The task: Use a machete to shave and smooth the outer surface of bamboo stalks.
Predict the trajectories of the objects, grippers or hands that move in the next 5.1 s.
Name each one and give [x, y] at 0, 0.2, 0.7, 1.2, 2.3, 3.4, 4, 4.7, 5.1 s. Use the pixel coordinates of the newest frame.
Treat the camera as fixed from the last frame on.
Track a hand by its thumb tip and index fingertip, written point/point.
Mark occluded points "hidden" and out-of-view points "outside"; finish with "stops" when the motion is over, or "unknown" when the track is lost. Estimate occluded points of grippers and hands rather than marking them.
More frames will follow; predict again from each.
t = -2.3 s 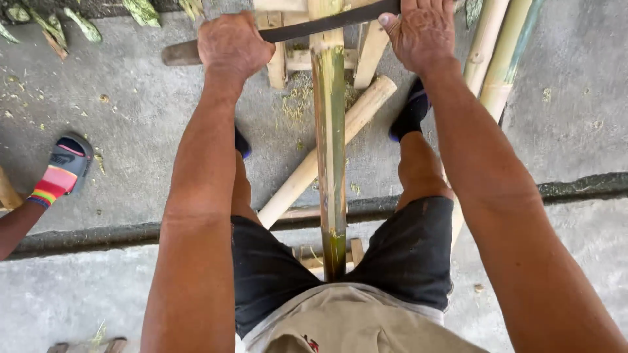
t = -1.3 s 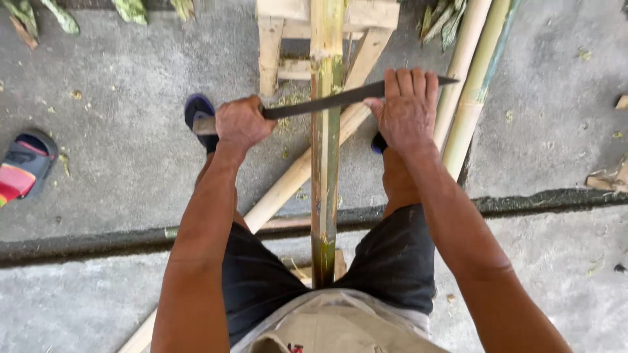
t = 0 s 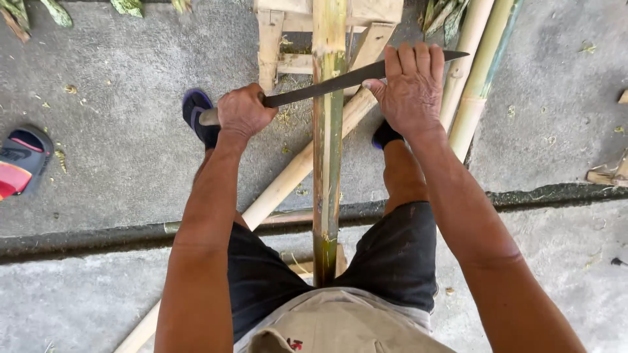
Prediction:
machete with dark blade and wooden handle: [324, 87] [321, 60] [319, 103] [321, 87] [319, 89] [310, 90] [313, 86] [312, 63] [317, 77]
left hand: [276, 105]/[259, 96] [276, 85]/[257, 77] [278, 105]/[255, 116] [273, 97]/[256, 91] [280, 96]/[260, 92] [279, 81]/[252, 84] [274, 73]/[249, 78] [286, 89]/[268, 88] [286, 93]/[274, 89]
right hand: [364, 80]/[393, 46] [367, 45]/[395, 7] [377, 103]/[400, 75] [376, 82]/[400, 53] [313, 166]/[339, 142] stops

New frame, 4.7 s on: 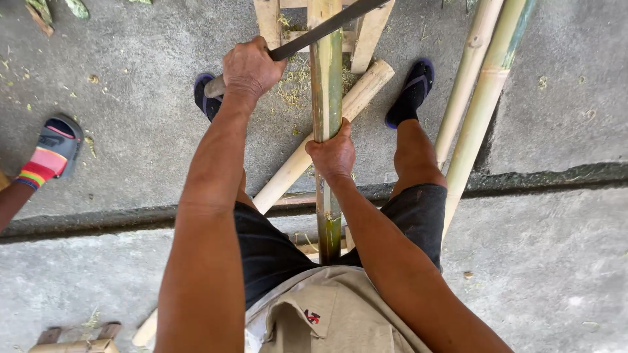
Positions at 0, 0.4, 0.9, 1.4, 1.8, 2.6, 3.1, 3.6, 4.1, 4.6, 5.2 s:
machete with dark blade and wooden handle: [309, 37] [315, 52] [304, 53] [315, 68] [314, 45] [298, 26] [329, 67] [319, 52] [306, 50] [293, 21] [313, 19]
left hand: [283, 66]/[266, 66] [284, 70]/[273, 67] [287, 85]/[275, 84] [280, 91]/[266, 89] [277, 61]/[255, 57] [270, 41]/[246, 42] [285, 70]/[269, 68] [288, 75]/[274, 75] [280, 75]/[264, 75] [283, 41]/[274, 36] [296, 31]/[283, 49]

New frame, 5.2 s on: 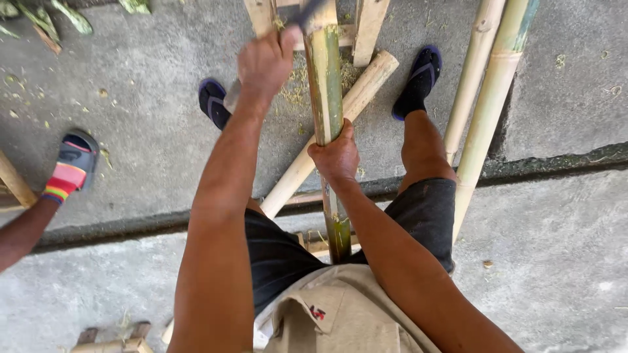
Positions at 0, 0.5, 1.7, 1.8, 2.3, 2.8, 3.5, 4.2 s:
machete with dark blade and wooden handle: [306, 14] [282, 7] [315, 23] [315, 27] [323, 48] [316, 45] [295, 42] [316, 50]
left hand: [288, 29]/[277, 47] [289, 19]/[273, 39] [302, 38]/[286, 51] [304, 39]/[286, 53] [306, 63]/[278, 80] [302, 63]/[275, 78] [308, 54]/[288, 71] [312, 61]/[286, 70]

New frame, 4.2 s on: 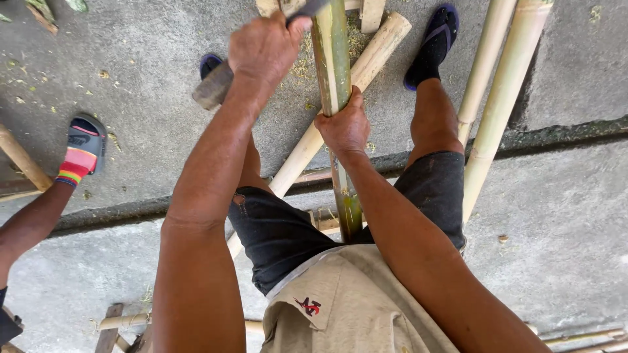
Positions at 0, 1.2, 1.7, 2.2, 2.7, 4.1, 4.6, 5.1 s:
machete with dark blade and wooden handle: [312, 7] [299, 4] [305, 20] [322, 79] [330, 136] hidden [300, 7] [320, 65]
left hand: [307, 20]/[280, 32] [281, 24]/[258, 38] [286, 41]/[263, 51] [303, 97]/[279, 105] [313, 152]/[291, 158] unknown

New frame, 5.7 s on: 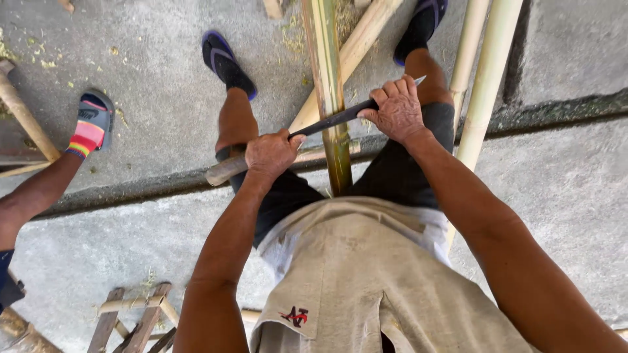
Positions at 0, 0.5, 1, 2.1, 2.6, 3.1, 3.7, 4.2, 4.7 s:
machete with dark blade and wooden handle: [322, 125] [315, 86] [307, 46] [286, 8] [180, 46] [307, 49] [312, 104] outside outside

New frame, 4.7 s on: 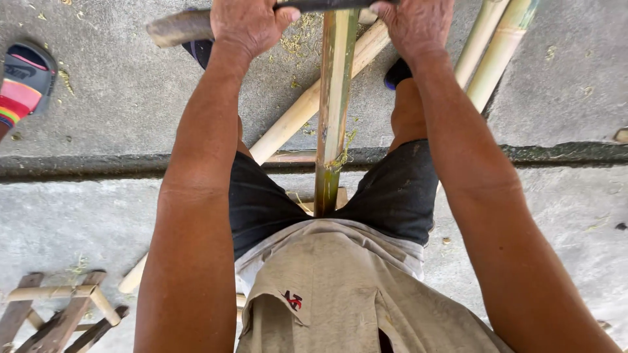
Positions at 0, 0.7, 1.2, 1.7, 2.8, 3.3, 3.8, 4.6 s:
machete with dark blade and wooden handle: [312, 4] [306, 135] [311, 82] [164, 8] [314, 128] outside [316, 32] [309, 111]
left hand: [304, 13]/[278, 10] [293, 143]/[269, 142] [297, 91]/[270, 101] outside [305, 134]/[283, 135] outside/[267, 5] [305, 43]/[277, 53] [293, 118]/[273, 120]
right hand: [373, 3]/[404, 12] [346, 138]/[371, 123] [357, 79]/[380, 61] outside [357, 129]/[375, 111] [369, 12]/[394, 7] [368, 36]/[390, 36] [361, 127]/[381, 99]

